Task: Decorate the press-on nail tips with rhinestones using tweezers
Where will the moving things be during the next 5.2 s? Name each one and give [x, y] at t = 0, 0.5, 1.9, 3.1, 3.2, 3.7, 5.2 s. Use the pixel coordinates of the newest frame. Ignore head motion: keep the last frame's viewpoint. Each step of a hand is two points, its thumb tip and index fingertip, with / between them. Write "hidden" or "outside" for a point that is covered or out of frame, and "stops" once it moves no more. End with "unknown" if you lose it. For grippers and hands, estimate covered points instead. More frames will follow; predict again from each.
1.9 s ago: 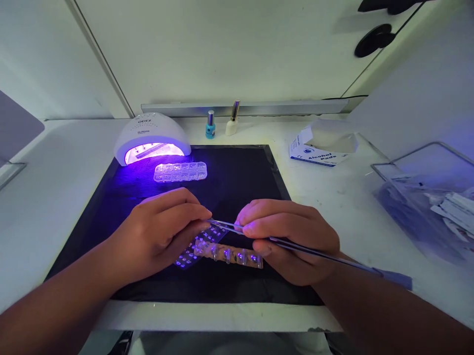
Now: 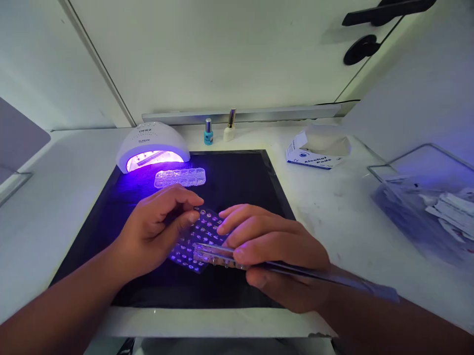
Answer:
blue tweezers: [296, 270] [327, 263] [300, 260] [296, 249] stops
clear rhinestone sticker sheet: [197, 240] [224, 249] [225, 247] [225, 249] [225, 249] [226, 250] [219, 251]
left hand: [194, 211]/[202, 208] [215, 239]/[217, 218] [218, 244]/[223, 229] [223, 251]/[228, 236] [221, 250]/[228, 237] [223, 250]/[230, 237] [214, 238]/[203, 216]
right hand: [250, 282]/[237, 269] [270, 271]/[252, 259] [263, 264]/[248, 256] [267, 258]/[252, 257] [267, 258]/[252, 259] [271, 262]/[256, 265] [273, 270]/[255, 260]

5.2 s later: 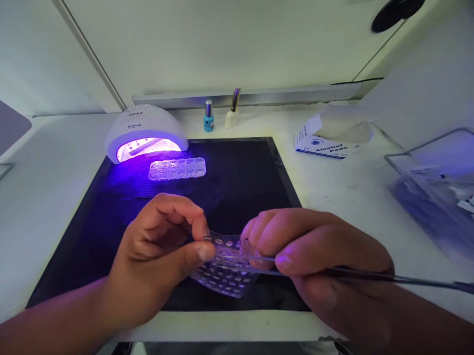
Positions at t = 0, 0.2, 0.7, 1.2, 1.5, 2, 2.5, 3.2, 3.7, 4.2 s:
blue tweezers: [341, 273] [347, 281] [359, 279] [346, 281] [341, 280] [334, 280] [346, 261] [371, 319] [256, 316] [261, 310]
clear rhinestone sticker sheet: [226, 266] [214, 273] [222, 300] [218, 309] [217, 306] [216, 309] [206, 273] [220, 275] [220, 285] [223, 270]
left hand: [218, 245]/[204, 219] [215, 239]/[207, 225] [226, 252]/[234, 244] [219, 260]/[234, 262] [218, 267]/[236, 263] [219, 271]/[233, 266] [209, 237]/[216, 237] [215, 243]/[215, 221] [225, 257]/[223, 227] [216, 246]/[221, 228]
right hand: [302, 299]/[276, 282] [305, 310]/[276, 297] [316, 300]/[292, 296] [284, 278]/[287, 293] [283, 273]/[293, 297] [303, 281]/[294, 304] [314, 274]/[298, 293] [294, 333]/[266, 325] unknown

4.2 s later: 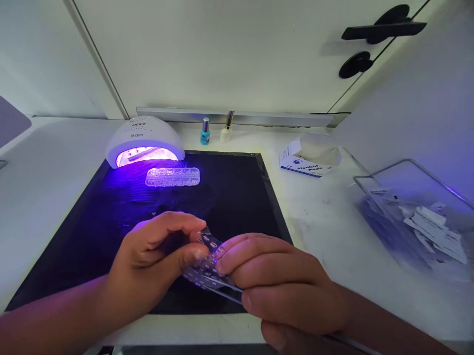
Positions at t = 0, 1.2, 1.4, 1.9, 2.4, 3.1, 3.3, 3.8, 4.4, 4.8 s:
blue tweezers: [237, 295] [302, 267] [293, 264] [284, 264] [284, 259] [283, 255] [284, 260] [285, 256] [289, 235] [283, 221]
clear rhinestone sticker sheet: [209, 264] [196, 268] [202, 263] [202, 260] [202, 261] [209, 270] [209, 273] [202, 292] [207, 286] [176, 223]
small rhinestone sticker: hidden hidden hidden hidden hidden hidden hidden [212, 258] [219, 259] [222, 246]
left hand: [204, 246]/[210, 229] [205, 243]/[214, 246] [206, 247]/[214, 251] [210, 253]/[225, 264] [212, 254]/[232, 264] [215, 262]/[234, 267] [216, 261]/[234, 266] [213, 262]/[221, 251] [213, 250]/[211, 251] [167, 197]/[161, 196]
right hand: [266, 342]/[238, 323] [274, 282]/[255, 276] [268, 274]/[251, 271] [250, 265]/[244, 277] [259, 267]/[249, 281] [261, 271]/[256, 279] [261, 268]/[252, 282] [257, 259]/[245, 269] [265, 238]/[253, 250] [263, 216]/[255, 225]

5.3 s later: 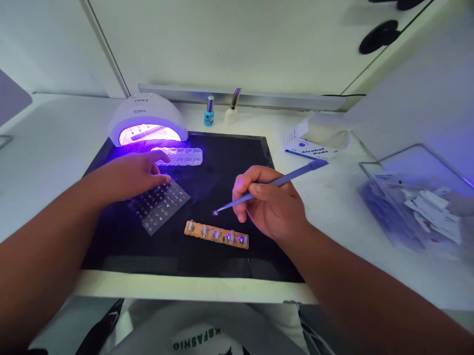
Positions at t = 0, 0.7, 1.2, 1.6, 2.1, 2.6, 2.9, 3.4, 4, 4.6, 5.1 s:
blue tweezers: [272, 184] [251, 186] [240, 189] [238, 183] [236, 181] stops
clear rhinestone sticker sheet: [158, 203] [159, 188] stops
wooden nail tip holder strip: [216, 235] [217, 232] [224, 235] stops
small rhinestone sticker: [215, 213] [202, 213] [203, 225] [205, 221] stops
left hand: [170, 175]/[170, 164] [186, 227]/[192, 223] [195, 223]/[202, 224] [196, 219]/[205, 222] stops
right hand: [244, 185]/[241, 190] [222, 190]/[221, 195] [215, 200]/[214, 203] [216, 195]/[215, 196] [216, 193]/[215, 195] [216, 194]/[214, 195] [219, 190]/[216, 192] stops

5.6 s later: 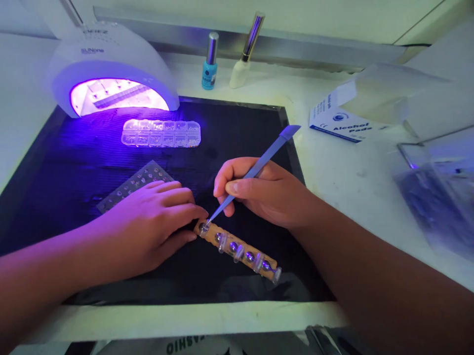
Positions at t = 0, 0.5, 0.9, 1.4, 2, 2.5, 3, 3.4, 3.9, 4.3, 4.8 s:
blue tweezers: [253, 172] [254, 172] [254, 171] [265, 158] [269, 153] [272, 153] [270, 151] [274, 152] [284, 153] stops
clear rhinestone sticker sheet: [136, 183] [136, 183] [136, 183] [136, 183] [136, 183] [136, 183] [136, 183] [155, 207] [155, 199] [156, 200] [158, 215]
clear press-on nail tip: [203, 230] [203, 229] [203, 228] [203, 227] [196, 210] [189, 193] [200, 214] [208, 229] stops
left hand: [194, 222]/[206, 221] [189, 236]/[214, 235] [188, 232]/[213, 236] [192, 225]/[203, 231] [210, 216]/[195, 230] [189, 202]/[172, 229] [211, 218]/[190, 239] [163, 171]/[150, 196] [162, 190]/[164, 149] [161, 188]/[171, 152] [157, 202]/[171, 174]
right hand: [222, 191]/[218, 194] [222, 191]/[218, 194] [222, 189]/[219, 193] [247, 156]/[242, 165] [246, 151]/[242, 156] [247, 152]/[246, 156] [245, 149]/[245, 154] [250, 148]/[248, 155] [262, 146]/[248, 158] stops

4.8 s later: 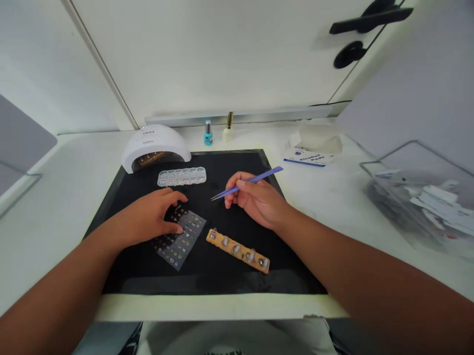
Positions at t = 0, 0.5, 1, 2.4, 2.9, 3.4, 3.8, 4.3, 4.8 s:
blue tweezers: [247, 183] [246, 183] [253, 182] [286, 236] [276, 227] [272, 214] [273, 220] stops
clear rhinestone sticker sheet: [179, 237] [180, 235] [176, 205] [216, 230] [217, 230] [214, 253] [215, 251] [217, 256] [217, 254]
left hand: [179, 224]/[187, 204] [183, 215]/[177, 211] [172, 183]/[165, 177] [215, 234]/[219, 209] [218, 230]/[221, 224] [221, 236]/[223, 235] [222, 238]/[224, 240] [220, 240]/[223, 246] [221, 242]/[224, 245]
right hand: [233, 180]/[231, 188] [232, 180]/[230, 187] [243, 177]/[237, 185] [260, 248]/[237, 245] [268, 240]/[242, 230] [259, 222]/[241, 226] [254, 225]/[241, 238] [257, 232]/[245, 241] [259, 230]/[246, 241]

